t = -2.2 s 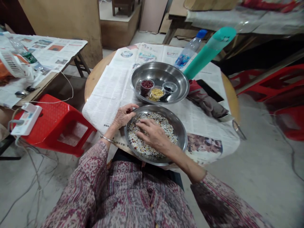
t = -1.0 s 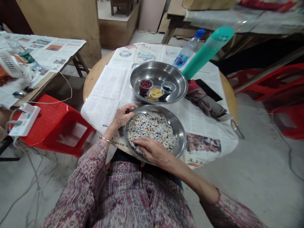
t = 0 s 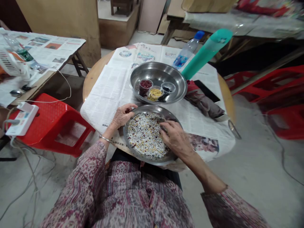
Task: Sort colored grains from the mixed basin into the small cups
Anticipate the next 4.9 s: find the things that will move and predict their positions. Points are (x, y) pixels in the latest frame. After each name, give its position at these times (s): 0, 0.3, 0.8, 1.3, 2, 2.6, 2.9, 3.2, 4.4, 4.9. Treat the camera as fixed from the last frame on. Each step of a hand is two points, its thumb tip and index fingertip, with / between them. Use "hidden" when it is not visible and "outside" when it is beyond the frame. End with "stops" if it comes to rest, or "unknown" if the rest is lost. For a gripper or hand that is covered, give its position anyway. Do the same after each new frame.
right hand: (160, 131)/(156, 127) (141, 141)/(137, 138) (155, 125)/(151, 125) (155, 92)/(152, 92) (157, 91)/(155, 93) (153, 122)/(149, 119) (133, 138)/(130, 134) (155, 129)/(151, 127) (145, 124)/(142, 121) (154, 132)/(150, 131)

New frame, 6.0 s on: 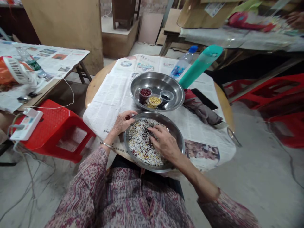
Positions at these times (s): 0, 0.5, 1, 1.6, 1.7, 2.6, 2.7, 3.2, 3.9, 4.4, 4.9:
right hand: (150, 137)/(146, 131) (135, 136)/(130, 135) (148, 127)/(143, 125) (139, 152)/(135, 152) (145, 146)/(140, 146) (161, 159)/(158, 164) (161, 156)/(155, 161) (137, 149)/(132, 146) (151, 153)/(146, 152) (156, 144)/(149, 142) (157, 144)/(154, 142)

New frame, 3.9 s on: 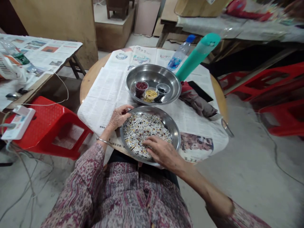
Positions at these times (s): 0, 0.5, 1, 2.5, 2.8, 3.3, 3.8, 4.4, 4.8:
right hand: (147, 147)/(142, 146) (152, 138)/(146, 136) (154, 137)/(150, 136) (150, 132)/(145, 131) (138, 132)/(135, 129) (130, 138)/(127, 140) (153, 126)/(150, 122) (147, 140)/(142, 141) (145, 132)/(142, 124)

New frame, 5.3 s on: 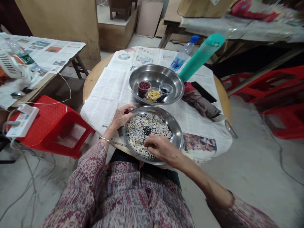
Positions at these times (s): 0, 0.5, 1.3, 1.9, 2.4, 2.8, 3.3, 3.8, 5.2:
left hand: (132, 114)/(136, 110) (133, 114)/(135, 110) (131, 114)/(133, 110) (131, 114)/(133, 110) (131, 115)/(133, 111) (132, 114)/(134, 110) (132, 113)/(134, 109) (132, 112)/(134, 108) (153, 136)/(158, 135)
right hand: (149, 146)/(144, 149) (156, 130)/(150, 125) (165, 111)/(160, 112) (161, 92)/(158, 92) (162, 93)/(159, 93) (165, 88)/(163, 91) (141, 137)/(140, 139) (151, 135)/(146, 133) (174, 142)/(169, 136)

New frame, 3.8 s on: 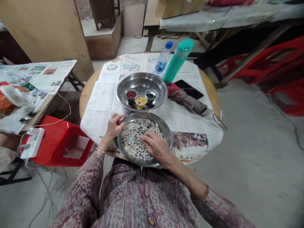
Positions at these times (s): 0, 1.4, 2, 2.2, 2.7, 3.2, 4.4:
left hand: (124, 122)/(125, 117) (147, 141)/(152, 139) (145, 151)/(152, 154) (140, 136)/(146, 136) (143, 147)/(148, 146) (151, 153)/(162, 142) (150, 141)/(148, 136)
right hand: (143, 140)/(139, 140) (163, 144)/(158, 140) (163, 145)/(159, 141) (163, 144)/(159, 141) (163, 145)/(158, 141) (168, 146)/(163, 138) (166, 145)/(161, 139)

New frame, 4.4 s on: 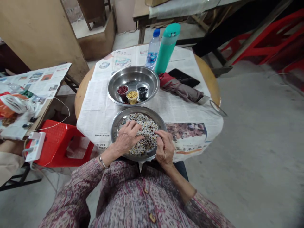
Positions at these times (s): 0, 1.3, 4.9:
left hand: (143, 136)/(141, 131) (131, 137)/(135, 138) (121, 148)/(118, 144)

